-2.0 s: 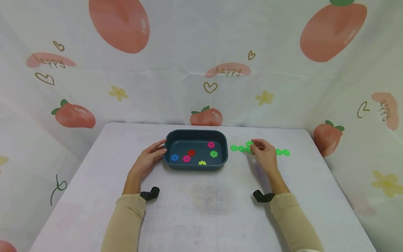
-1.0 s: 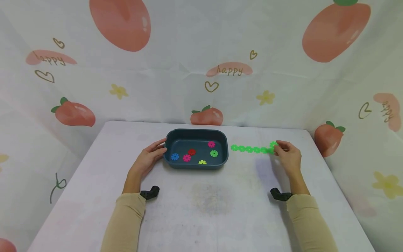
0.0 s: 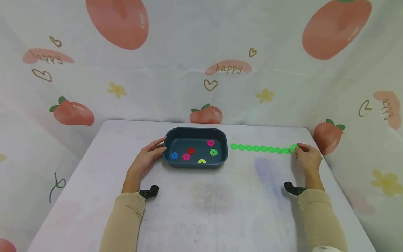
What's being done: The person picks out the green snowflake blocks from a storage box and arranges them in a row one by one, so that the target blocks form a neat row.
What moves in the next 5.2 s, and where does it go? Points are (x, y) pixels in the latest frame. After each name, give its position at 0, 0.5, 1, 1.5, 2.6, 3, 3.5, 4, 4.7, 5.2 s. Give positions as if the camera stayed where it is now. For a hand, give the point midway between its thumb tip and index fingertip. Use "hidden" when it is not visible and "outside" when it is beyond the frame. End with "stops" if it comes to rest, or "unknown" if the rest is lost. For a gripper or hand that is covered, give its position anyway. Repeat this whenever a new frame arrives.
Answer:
right hand: (297, 146) (298, 149) (296, 150) (291, 140) (263, 133) (256, 133) (244, 133) unknown

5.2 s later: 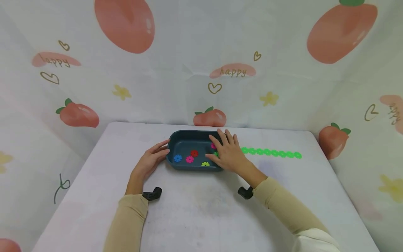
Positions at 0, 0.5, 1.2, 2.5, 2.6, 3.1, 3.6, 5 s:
green snowflake block: (216, 155) hidden hidden (204, 156) (204, 156) (203, 153) (203, 150) (225, 141)
right hand: (206, 146) (200, 147) (199, 147) (198, 155) (198, 155) (196, 157) (200, 150) (224, 139)

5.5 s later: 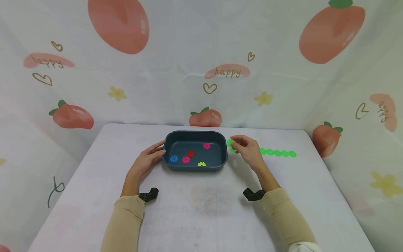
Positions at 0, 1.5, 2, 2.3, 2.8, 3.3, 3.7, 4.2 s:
green snowflake block: (230, 143) (269, 143) (283, 143) (292, 143) (300, 149) (301, 153) stops
right hand: (229, 141) (270, 141) (285, 141) (294, 142) (301, 148) (303, 152) stops

